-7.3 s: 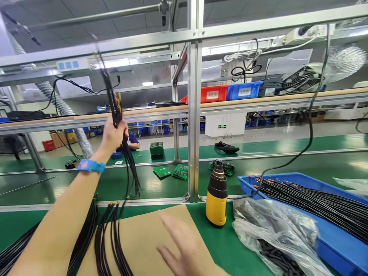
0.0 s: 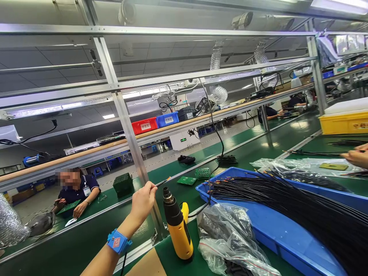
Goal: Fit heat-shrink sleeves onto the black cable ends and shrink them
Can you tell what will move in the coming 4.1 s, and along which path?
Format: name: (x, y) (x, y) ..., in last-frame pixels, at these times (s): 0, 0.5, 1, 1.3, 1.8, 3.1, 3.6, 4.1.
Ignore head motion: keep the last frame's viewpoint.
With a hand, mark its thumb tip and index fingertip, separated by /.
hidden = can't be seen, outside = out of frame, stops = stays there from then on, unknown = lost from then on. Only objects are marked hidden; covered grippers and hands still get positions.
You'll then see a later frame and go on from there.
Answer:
black cable with stripped ends: (125, 257) (128, 244) (106, 268) outside outside outside outside outside
left hand: (155, 188)/(156, 191) (154, 187)/(153, 196) (143, 215)/(141, 228) (138, 251)/(134, 268) (130, 275)/outside (125, 263)/outside (127, 263)/outside (131, 253)/(132, 271)

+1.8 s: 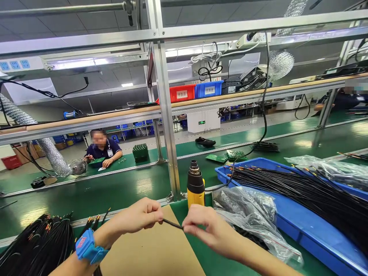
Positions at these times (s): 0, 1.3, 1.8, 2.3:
black cable with stripped ends: (135, 226) (131, 241) (136, 239) (135, 238)
left hand: (166, 215)/(158, 223) (158, 205)/(156, 216) (160, 206)/(158, 216) (163, 200)/(162, 212)
right hand: (186, 224)/(186, 233) (184, 209)/(178, 200) (180, 213)/(174, 209) (185, 204)/(182, 206)

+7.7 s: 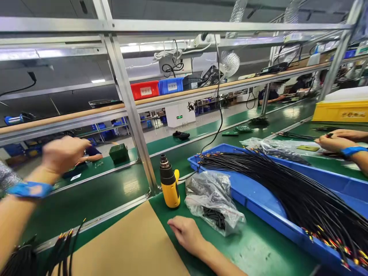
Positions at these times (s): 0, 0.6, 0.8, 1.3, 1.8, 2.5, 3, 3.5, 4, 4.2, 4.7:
black cable with stripped ends: (107, 203) (99, 240) stops
black cable with stripped ends: hidden outside outside outside outside (108, 275) (108, 274) (107, 269) (105, 269) (104, 269) (97, 266)
short black heat-shrink sleeve: hidden hidden hidden (178, 222) (167, 218) (168, 217) (170, 218) (167, 220) (157, 216) (153, 212) (147, 209)
left hand: (86, 147)/(86, 148) (166, 275)/(165, 269) outside (156, 234)/(159, 234) (162, 229)/(164, 236) (161, 229)/(165, 233) (161, 229)/(165, 234) (159, 229)/(165, 232) (152, 227)/(153, 230) (148, 226)/(150, 230) (140, 219)/(144, 227)
right hand: (174, 225)/(168, 226) (207, 217)/(203, 218) (208, 217)/(204, 220) (179, 216)/(179, 221) (169, 212)/(169, 216) (169, 210)/(171, 216) (170, 211)/(171, 217) (167, 214)/(170, 219) (154, 219)/(160, 223) (149, 215)/(152, 220) (141, 212)/(144, 215)

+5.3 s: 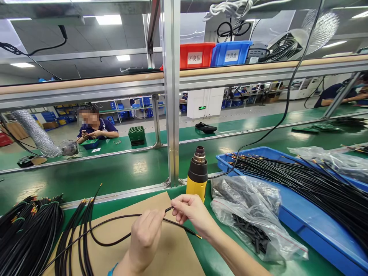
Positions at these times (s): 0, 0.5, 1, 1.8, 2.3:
black cable with stripped ends: (114, 244) (114, 246) (117, 242) (119, 238) (116, 239)
left hand: (160, 217)/(167, 214) (166, 215)/(172, 217) (164, 212)/(167, 219) (165, 213)/(169, 216) (164, 214)/(169, 221)
right hand: (172, 200)/(173, 209) (168, 213)/(170, 214) (169, 207)/(168, 208) (168, 212)/(167, 213) (169, 213)/(167, 212)

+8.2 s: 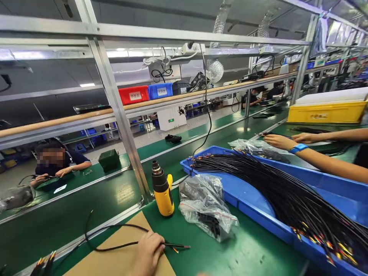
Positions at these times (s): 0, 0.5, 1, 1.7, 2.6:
short black heat-shrink sleeve: hidden hidden (184, 231) (133, 227) (134, 228)
left hand: (162, 243)/(164, 247) (154, 257)/(159, 253) unknown

